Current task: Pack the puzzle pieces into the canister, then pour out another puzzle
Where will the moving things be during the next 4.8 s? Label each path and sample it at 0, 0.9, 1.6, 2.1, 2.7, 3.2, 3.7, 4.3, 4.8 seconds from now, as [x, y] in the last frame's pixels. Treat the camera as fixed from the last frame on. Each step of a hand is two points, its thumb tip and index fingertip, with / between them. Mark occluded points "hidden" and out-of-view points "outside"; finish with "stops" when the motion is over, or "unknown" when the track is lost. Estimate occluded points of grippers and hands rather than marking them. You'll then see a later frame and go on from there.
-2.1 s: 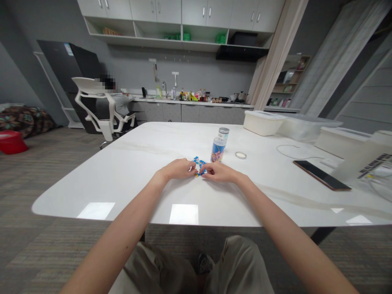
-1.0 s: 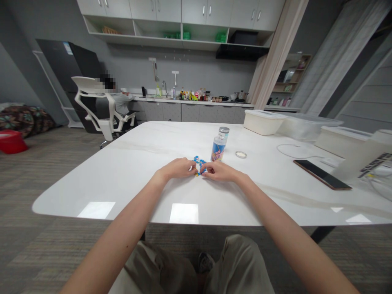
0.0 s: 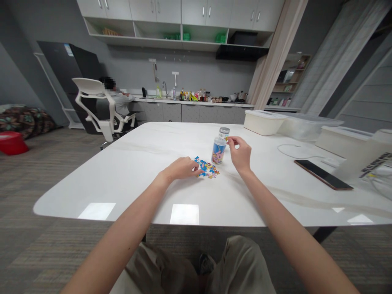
small colorful puzzle pieces: hidden hidden [202, 166] [218, 146] hidden hidden hidden hidden hidden
left hand: [201, 171]/[193, 175] [198, 177]/[196, 174] [204, 174]/[201, 174] [197, 174]/[199, 166] [199, 174]/[199, 169] stops
right hand: [230, 138]/[226, 139] [207, 170]/[205, 170] [204, 174]/[202, 175] [218, 148]/[216, 149] [229, 141]/[224, 139] [211, 165]/[205, 167] stops

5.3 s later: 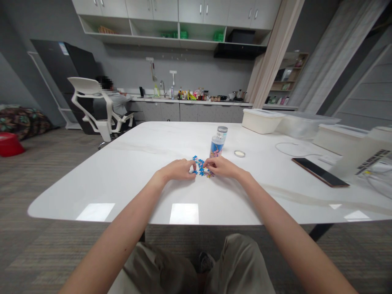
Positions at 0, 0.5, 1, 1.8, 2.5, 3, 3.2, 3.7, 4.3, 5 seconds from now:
small colorful puzzle pieces: hidden [194, 173] [195, 173] [198, 165] [223, 137] hidden hidden hidden hidden hidden
small colorful puzzle pieces: hidden hidden hidden hidden hidden hidden hidden [189, 164] [194, 167] [199, 162]
left hand: [194, 175]/[195, 170] [191, 177]/[194, 172] [192, 177]/[195, 172] [196, 168]/[199, 169] [196, 170]/[197, 164] [193, 163]/[190, 159] [193, 164]/[192, 162] [192, 165]/[191, 164] [193, 167]/[191, 165] [200, 165]/[197, 163]
right hand: [209, 167]/[203, 169] [206, 169]/[201, 171] [198, 175]/[197, 173] [199, 170]/[199, 170] [225, 137]/[221, 138] [202, 169]/[204, 162] [203, 172]/[203, 164] [204, 170]/[202, 168] [201, 174]/[199, 170] [200, 163]/[200, 168]

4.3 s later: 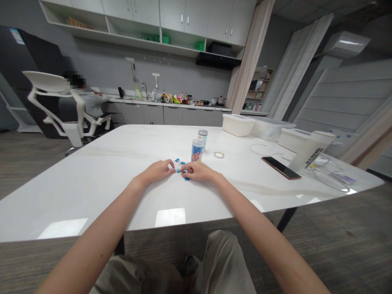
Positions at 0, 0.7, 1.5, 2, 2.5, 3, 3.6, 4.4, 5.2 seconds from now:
small colorful puzzle pieces: [176, 170] [181, 165] [204, 139] [201, 139] hidden hidden hidden hidden hidden
small colorful puzzle pieces: hidden hidden hidden hidden hidden hidden [183, 169] [188, 152] hidden
left hand: [175, 170]/[174, 169] [182, 167]/[179, 167] [184, 172]/[181, 169] [183, 172]/[181, 169] [182, 175]/[180, 171] [181, 173]/[180, 173] [180, 173]/[180, 170] [180, 166]/[181, 160] [178, 173]/[178, 169]
right hand: [183, 177]/[181, 173] [182, 166]/[182, 171] [205, 141]/[203, 141] [204, 140]/[201, 142] [197, 146]/[195, 149] [185, 177]/[183, 172] [186, 172]/[183, 170] [190, 153]/[190, 153] [195, 152]/[193, 154]

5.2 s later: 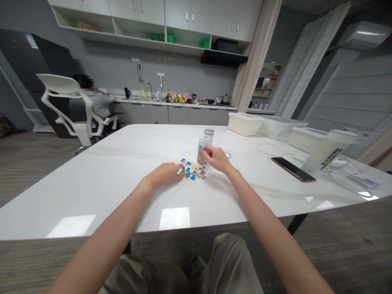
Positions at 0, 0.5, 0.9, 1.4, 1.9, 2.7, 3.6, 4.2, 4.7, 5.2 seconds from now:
small colorful puzzle pieces: hidden hidden hidden hidden [192, 171] [212, 139] hidden hidden hidden hidden
small blue puzzle pieces: hidden hidden hidden hidden hidden hidden hidden [182, 167] [188, 164] [209, 137]
left hand: [183, 174]/[184, 169] [182, 173]/[183, 171] [181, 172]/[182, 169] [182, 174]/[182, 170] [182, 176]/[181, 174] [186, 166]/[184, 162] [184, 170]/[188, 169] [184, 170]/[185, 168] [190, 167]/[188, 163] [179, 168]/[179, 165]
right hand: [202, 152]/[200, 154] [195, 176]/[194, 173] [193, 180]/[192, 175] [193, 174]/[190, 173] [193, 173]/[190, 173] [212, 140]/[208, 140] [196, 172]/[196, 170] [196, 173]/[194, 171] [187, 168]/[187, 169] [210, 138]/[205, 138]

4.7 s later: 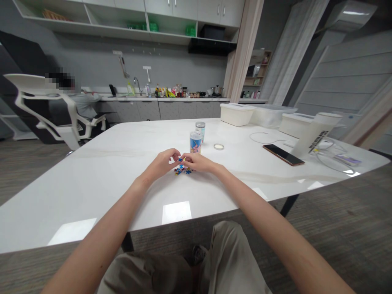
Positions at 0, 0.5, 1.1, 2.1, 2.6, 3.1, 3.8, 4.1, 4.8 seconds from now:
small blue puzzle pieces: [180, 159] [199, 129] hidden hidden hidden hidden hidden hidden hidden
small colorful puzzle pieces: hidden hidden hidden hidden hidden hidden [179, 166] [180, 158] hidden
left hand: [182, 161]/[180, 157] [172, 164]/[172, 161] [176, 167]/[176, 167] [174, 156]/[178, 153] [179, 172]/[181, 168] [175, 168]/[181, 168] [177, 172]/[179, 169] [180, 160]/[177, 156] [176, 170]/[176, 169]
right hand: [180, 163]/[179, 163] [200, 131]/[196, 131] [192, 148]/[197, 135] [189, 150]/[193, 135] [195, 146]/[202, 136] [184, 170]/[182, 168] [183, 169]/[181, 167] [180, 159]/[179, 161] [194, 145]/[192, 149]

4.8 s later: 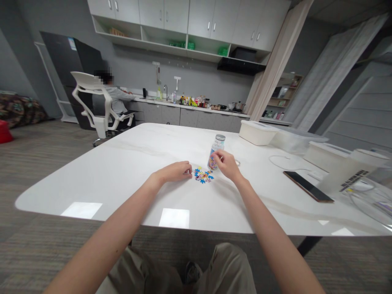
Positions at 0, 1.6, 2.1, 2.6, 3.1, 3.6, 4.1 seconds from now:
right hand: [213, 156]/[210, 159] [218, 150]/[213, 151] [206, 178]/[206, 175] [205, 177]/[203, 176] [202, 179]/[199, 178] [204, 176]/[203, 175] [203, 171]/[205, 170]

